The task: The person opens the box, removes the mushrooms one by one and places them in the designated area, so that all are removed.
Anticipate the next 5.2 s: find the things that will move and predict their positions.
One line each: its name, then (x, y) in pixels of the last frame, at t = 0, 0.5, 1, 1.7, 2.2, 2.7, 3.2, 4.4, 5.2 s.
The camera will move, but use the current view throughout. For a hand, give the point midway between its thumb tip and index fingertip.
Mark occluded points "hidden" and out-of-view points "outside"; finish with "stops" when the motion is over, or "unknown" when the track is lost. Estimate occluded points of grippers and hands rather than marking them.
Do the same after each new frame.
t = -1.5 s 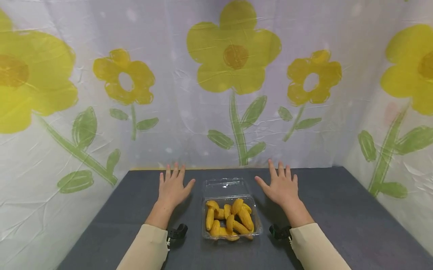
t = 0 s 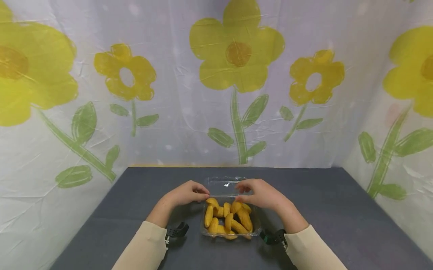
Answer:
yellow toy mushroom: (242, 214) (243, 213) (247, 201) (263, 192) (268, 195) (263, 201) (263, 201) hidden (258, 201)
right hand: (231, 194) (232, 205) (240, 192) (257, 185) (263, 189) (259, 193) (259, 194) (229, 205) (227, 216)

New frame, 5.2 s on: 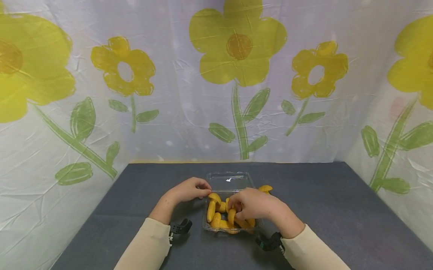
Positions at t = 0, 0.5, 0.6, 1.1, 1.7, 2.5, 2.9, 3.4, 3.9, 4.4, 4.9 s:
yellow toy mushroom: (239, 220) (244, 208) (246, 206) (259, 196) (277, 188) (285, 191) (283, 194) (284, 196) stops
right hand: (228, 212) (237, 198) (240, 195) (256, 186) (274, 181) (285, 185) (284, 187) (285, 189) (287, 185) (269, 180) (247, 190)

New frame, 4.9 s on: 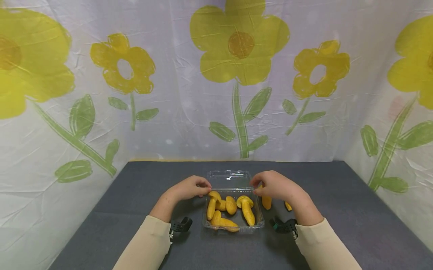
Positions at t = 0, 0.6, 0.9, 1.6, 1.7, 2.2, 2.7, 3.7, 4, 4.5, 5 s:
bright yellow toy mushroom: (247, 210) (247, 209) (247, 211) (247, 207) (248, 206) (256, 198) (276, 190) (312, 192) stops
right hand: (247, 189) (240, 198) (242, 199) (240, 195) (240, 194) (250, 186) (269, 179) (308, 182) (310, 186) (306, 184) (278, 170)

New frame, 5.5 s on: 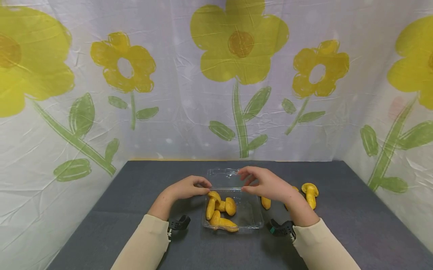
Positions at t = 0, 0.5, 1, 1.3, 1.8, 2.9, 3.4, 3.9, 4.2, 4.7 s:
yellow toy mushroom: (212, 205) (212, 205) (212, 205) (214, 205) (228, 203) (274, 211) (271, 230) (273, 225) (275, 221) (279, 217)
right hand: (235, 182) (217, 194) (210, 198) (213, 196) (226, 194) (269, 204) (270, 217) (275, 233) (274, 229) (270, 207)

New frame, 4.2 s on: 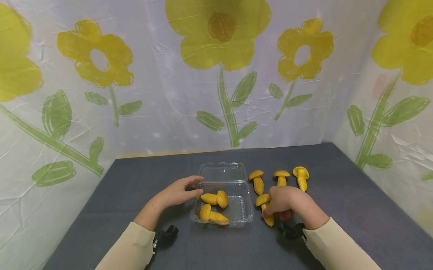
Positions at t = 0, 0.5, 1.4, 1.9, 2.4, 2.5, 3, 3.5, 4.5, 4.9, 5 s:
yellow toy mushroom: (266, 208) (272, 222) stops
yellow toy mushroom: (216, 199) (216, 199) (214, 202) (216, 204) (223, 198) (226, 196) (242, 195) (271, 201) (290, 208) stops
right hand: (266, 216) (261, 195) (218, 204) (218, 205) (225, 196) (227, 194) (242, 186) (265, 192) (286, 199) (284, 195) (281, 191)

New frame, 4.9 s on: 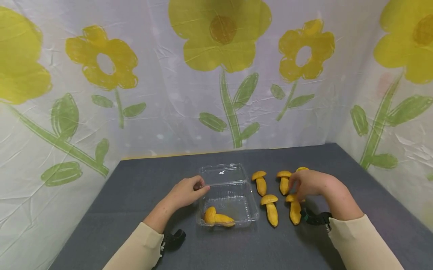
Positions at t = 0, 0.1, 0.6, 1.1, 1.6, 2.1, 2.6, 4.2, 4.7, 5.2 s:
yellow toy mushroom: (219, 218) (219, 218) (219, 218) (219, 218) (219, 218) (218, 218) (219, 218) (306, 191) (314, 195) (321, 200)
left hand: (203, 189) (203, 189) (203, 189) (203, 189) (203, 189) (204, 189) (204, 189) (204, 189) (203, 189) (197, 166)
right hand: (287, 195) (284, 191) (250, 185) (227, 199) (221, 213) (220, 216) (223, 218) (303, 196) unknown

